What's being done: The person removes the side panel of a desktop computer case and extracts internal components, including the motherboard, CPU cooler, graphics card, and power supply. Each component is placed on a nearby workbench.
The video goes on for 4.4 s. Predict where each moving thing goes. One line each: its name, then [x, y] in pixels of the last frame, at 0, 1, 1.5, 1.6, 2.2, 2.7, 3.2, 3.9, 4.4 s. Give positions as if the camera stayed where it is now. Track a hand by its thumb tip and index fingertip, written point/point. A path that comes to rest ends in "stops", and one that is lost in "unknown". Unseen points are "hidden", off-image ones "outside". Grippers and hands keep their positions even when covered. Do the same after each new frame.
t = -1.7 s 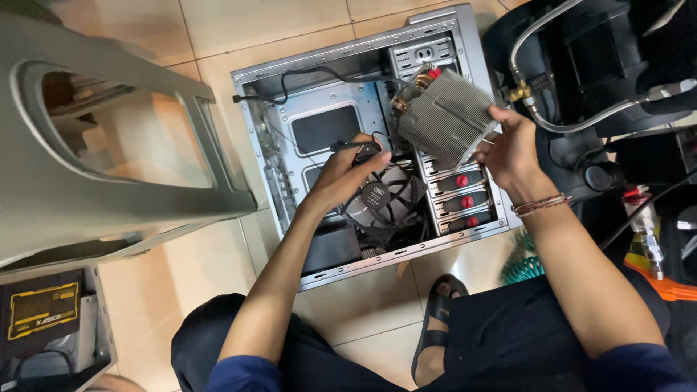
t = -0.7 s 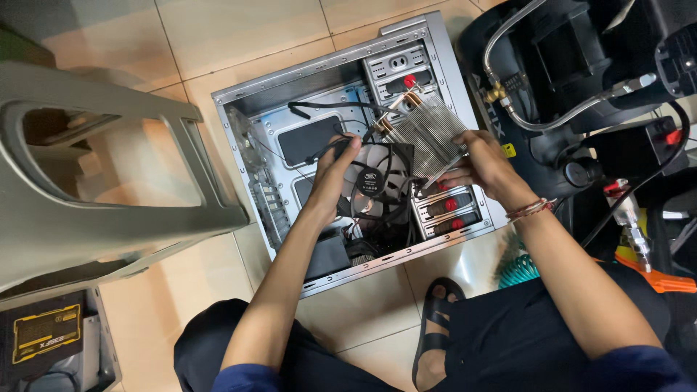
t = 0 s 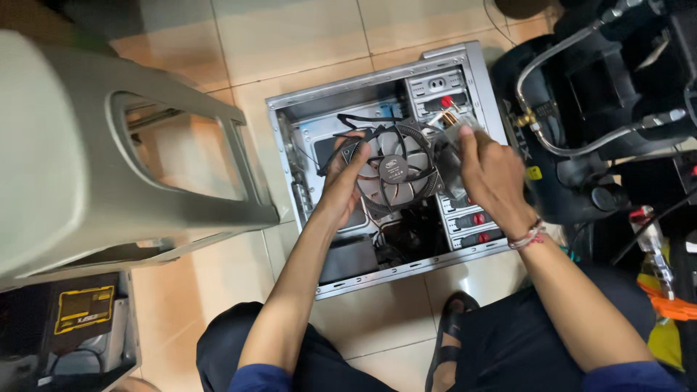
black cooling fan with white blades: [394, 167] [331, 167] [154, 190] outside hidden hidden hidden hidden hidden
finned CPU heatsink with copper pipes: [455, 150] [433, 162] hidden hidden hidden hidden hidden hidden hidden
left hand: [363, 151]/[360, 143] [272, 191]/[254, 122] [84, 244]/[20, 143] outside unknown
right hand: [463, 134]/[470, 162] [378, 162]/[347, 220] [308, 60]/[288, 130] [274, 13]/[236, 128] unknown

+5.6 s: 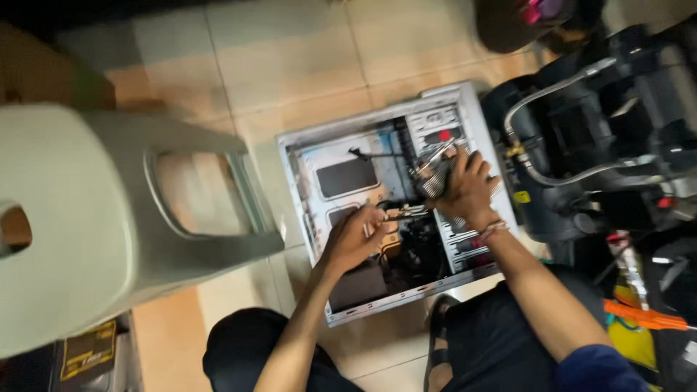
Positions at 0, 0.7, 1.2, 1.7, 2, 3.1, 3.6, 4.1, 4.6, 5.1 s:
finned CPU heatsink with copper pipes: [438, 172] [453, 216] [451, 375] hidden hidden hidden hidden hidden hidden hidden
left hand: [388, 229]/[383, 222] [356, 184]/[308, 150] [216, 348]/[235, 296] unknown
right hand: [426, 212]/[462, 154] [467, 255]/[442, 162] outside/[370, 253] unknown

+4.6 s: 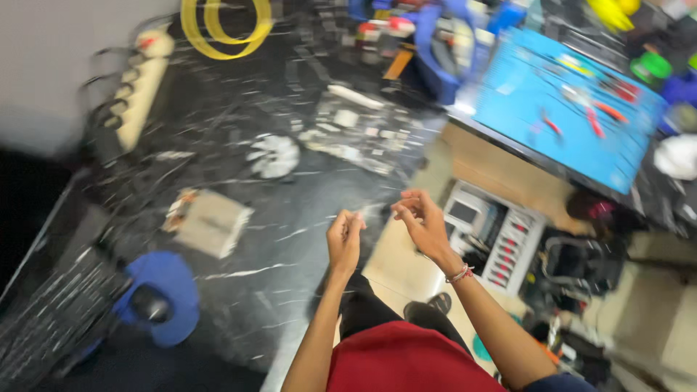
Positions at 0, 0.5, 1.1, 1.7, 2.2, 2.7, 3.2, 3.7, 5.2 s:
dual-fan graphics card: [481, 235] [481, 235] [481, 235] [485, 245] [483, 245] [483, 245] [476, 237] [479, 235] [476, 265]
left hand: [359, 221]/[362, 233] [507, 262]/[506, 268] [467, 254]/[467, 247] [461, 251]/[474, 240] [463, 246]/[469, 239] [461, 247]/[469, 235] [455, 231]/[456, 233] [473, 231]/[473, 232] [438, 292]/[404, 266]
right hand: [400, 214]/[403, 202] [545, 279]/[552, 270] [491, 250]/[490, 242] [497, 258]/[495, 259] [494, 253]/[492, 248] [498, 256]/[496, 250] [493, 254]/[491, 251] [493, 236]/[483, 248] [540, 230]/[524, 227]

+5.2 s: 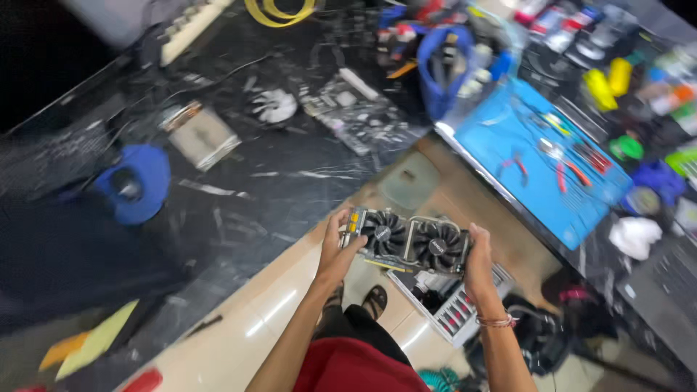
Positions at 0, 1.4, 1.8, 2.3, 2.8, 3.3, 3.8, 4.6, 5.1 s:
dual-fan graphics card: [412, 242] [274, 168] [275, 170] [274, 164] [269, 166] [269, 166] [269, 166] hidden hidden
left hand: [366, 241]/[349, 216] [249, 186]/[228, 177] [254, 191]/[229, 179] [241, 172]/[225, 162] [276, 188]/[284, 200] [380, 243]/[379, 249] [470, 254]/[469, 256] [434, 284]/[435, 282] [418, 302]/[418, 302]
right hand: [477, 232]/[470, 234] [290, 138]/[310, 145] [284, 141]/[309, 147] [304, 141]/[316, 141] [336, 176]/[333, 170] [442, 271]/[440, 262] [509, 338]/[507, 330] [449, 289]/[447, 287] [425, 314]/[426, 312]

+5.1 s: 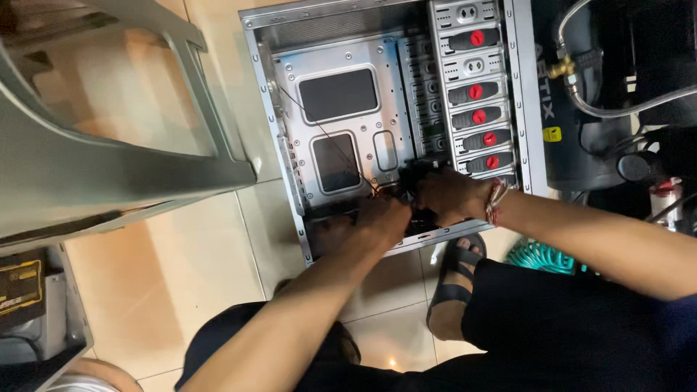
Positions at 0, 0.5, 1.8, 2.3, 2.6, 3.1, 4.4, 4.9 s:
black power supply with cables: [332, 233] [350, 226] [359, 167] [386, 116] [409, 82] [458, 44] hidden hidden
left hand: [402, 228]/[401, 226] [357, 230]/[348, 211] [353, 192]/[385, 163] [332, 151]/[268, 75] [421, 237]/[394, 158] [378, 171]/[353, 146] [596, 320]/[560, 288] outside
right hand: [432, 227]/[429, 219] [382, 237]/[406, 228] [400, 161]/[384, 183] [434, 87]/[366, 137] [480, 38]/[359, 97] [540, 15]/[391, 94] unknown

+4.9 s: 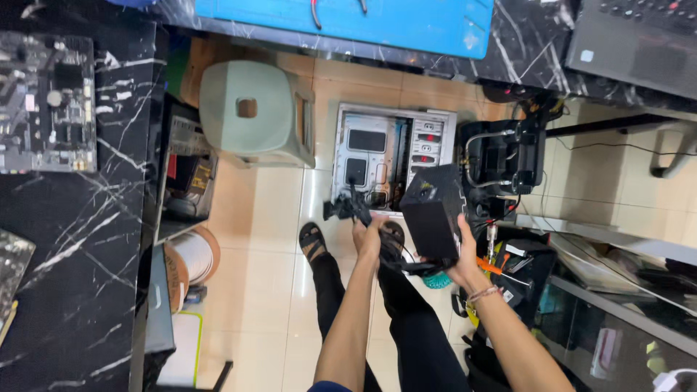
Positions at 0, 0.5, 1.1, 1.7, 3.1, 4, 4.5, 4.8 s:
black power supply with cables: [435, 212] [417, 188] [327, 226] outside outside outside outside outside
left hand: [388, 218]/[374, 220] [378, 187]/[386, 205] [287, 293]/[283, 249] outside outside outside outside outside
right hand: [457, 219]/[434, 224] [446, 189]/[424, 202] [352, 253]/[345, 214] outside outside outside outside outside

